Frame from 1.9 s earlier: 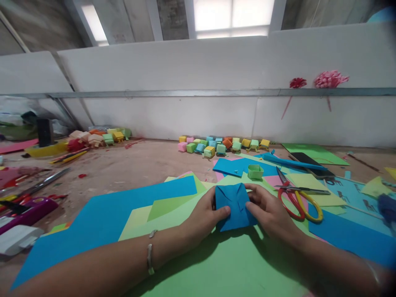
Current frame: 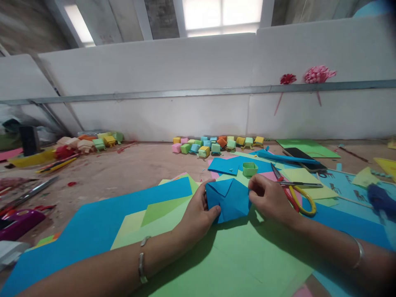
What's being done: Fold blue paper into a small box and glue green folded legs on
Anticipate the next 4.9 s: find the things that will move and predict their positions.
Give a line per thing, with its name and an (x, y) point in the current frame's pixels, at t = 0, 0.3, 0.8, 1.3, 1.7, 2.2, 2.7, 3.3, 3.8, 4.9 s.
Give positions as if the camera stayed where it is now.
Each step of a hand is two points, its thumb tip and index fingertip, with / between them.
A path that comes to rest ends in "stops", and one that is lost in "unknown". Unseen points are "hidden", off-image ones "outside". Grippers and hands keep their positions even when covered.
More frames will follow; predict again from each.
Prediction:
left hand: (226, 206)/(216, 182) (226, 205)/(216, 182) (225, 204)/(216, 183) (224, 206)/(217, 185) (226, 206)/(218, 183) (228, 214)/(222, 203) (226, 212)/(226, 216) (217, 205)/(221, 197) (216, 206)/(220, 205) (213, 199)/(221, 183)
right hand: (251, 192)/(250, 192) (252, 191)/(251, 193) (250, 187)/(249, 189) (249, 197)/(238, 188) (240, 207)/(234, 210) (238, 210)/(239, 215) (236, 213)/(238, 215) (235, 202)/(236, 206) (233, 202)/(237, 206) (235, 196)/(239, 195)

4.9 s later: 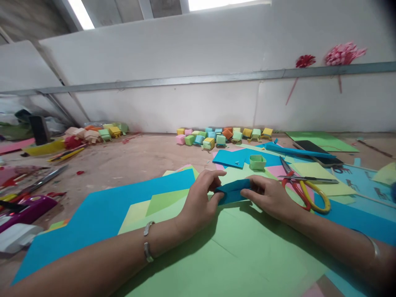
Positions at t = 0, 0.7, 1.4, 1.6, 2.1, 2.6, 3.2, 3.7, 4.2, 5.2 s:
folded blue paper: (233, 191) (235, 185) (237, 191) (238, 191) (238, 191) (235, 190) (228, 193) (238, 201) (238, 197) (243, 202)
left hand: (218, 192)/(226, 176) (229, 189)/(229, 193) (236, 191)/(230, 192) (236, 192)/(232, 190) (227, 191)/(231, 186) (230, 193)/(229, 191) (240, 202)/(247, 189) (233, 207)/(246, 188) (235, 206)/(248, 194) (240, 210)/(244, 215)
right hand: (241, 189)/(245, 189) (243, 192)/(244, 190) (242, 192)/(244, 194) (243, 193)/(242, 191) (250, 187)/(242, 184) (250, 187)/(247, 189) (238, 208)/(240, 209) (255, 201)/(246, 202) (252, 196)/(250, 201) (247, 201)/(248, 202)

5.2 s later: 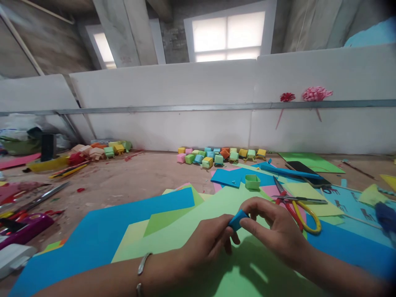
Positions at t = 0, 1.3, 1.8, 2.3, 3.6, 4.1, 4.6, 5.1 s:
folded blue paper: (238, 220) (237, 223) (235, 221) (236, 225) (234, 228) (234, 227) (236, 224) (239, 227)
left hand: (234, 228)/(240, 235) (233, 222)/(229, 227) (224, 215)/(224, 226) (221, 222)/(227, 225) (222, 226)/(226, 230) (220, 239)/(227, 233) (225, 238)/(232, 239) (225, 241)/(234, 237)
right hand: (241, 219)/(242, 220) (243, 212)/(244, 220) (245, 208)/(246, 217) (243, 213)/(246, 222) (247, 232)/(247, 236) (246, 233)/(247, 234) (242, 249)/(239, 242) (258, 240)/(257, 239)

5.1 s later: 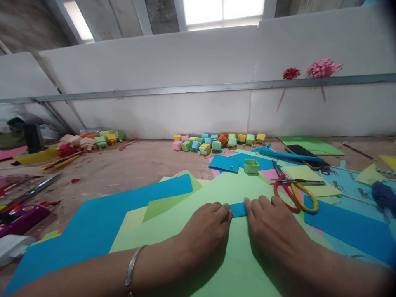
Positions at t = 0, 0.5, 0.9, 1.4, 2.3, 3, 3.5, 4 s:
folded blue paper: (238, 210) (230, 211) (229, 211) (231, 212) (230, 210) (226, 209) (228, 209) (233, 212)
left hand: (225, 223)/(233, 218) (219, 231)/(219, 235) (209, 233)/(216, 231) (212, 213)/(219, 219) (228, 205)/(231, 189) (232, 207)/(227, 189) (223, 200)/(224, 201) (224, 213)/(235, 196)
right hand: (257, 221)/(256, 219) (248, 227)/(246, 224) (248, 225)/(246, 224) (246, 223)/(247, 226) (245, 201)/(244, 208) (243, 208)/(236, 208) (244, 206)/(232, 202) (243, 192)/(244, 190)

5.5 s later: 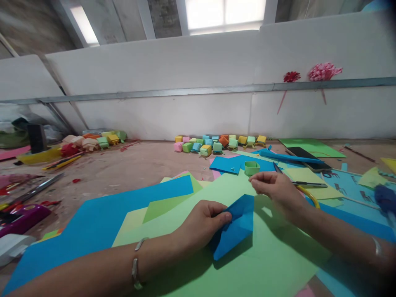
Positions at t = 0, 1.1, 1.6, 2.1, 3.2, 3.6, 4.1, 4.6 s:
folded blue paper: (235, 227) (236, 217) (231, 218) (230, 212) (232, 220) (230, 220) (228, 224) (230, 226)
left hand: (242, 215)/(228, 229) (239, 218)/(239, 209) (235, 203)/(234, 205) (238, 226)/(232, 195) (217, 222)/(221, 222) (215, 215)/(217, 224) (201, 222)/(217, 236) (224, 212)/(214, 210)
right hand: (248, 184)/(248, 185) (240, 224)/(232, 210) (241, 209)/(232, 197) (241, 214)/(239, 216) (240, 228)/(245, 233) (240, 228)/(247, 235) (238, 230)/(242, 235) (242, 234)/(248, 240)

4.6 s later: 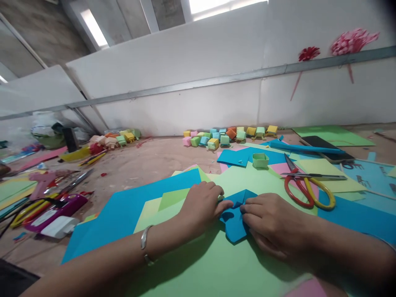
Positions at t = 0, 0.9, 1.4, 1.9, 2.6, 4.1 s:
folded blue paper: (236, 216) (237, 223) (235, 223) (251, 220) (244, 208) (236, 209)
left hand: (230, 203)/(221, 201) (218, 218)/(218, 222) (212, 234)/(204, 244) (248, 236)/(241, 223) (233, 214)/(236, 215) (223, 224)/(212, 215)
right hand: (247, 225)/(253, 230) (244, 204)/(246, 210) (247, 204)/(242, 209) (248, 198)/(238, 190) (255, 214)/(259, 218) (255, 215)/(256, 212)

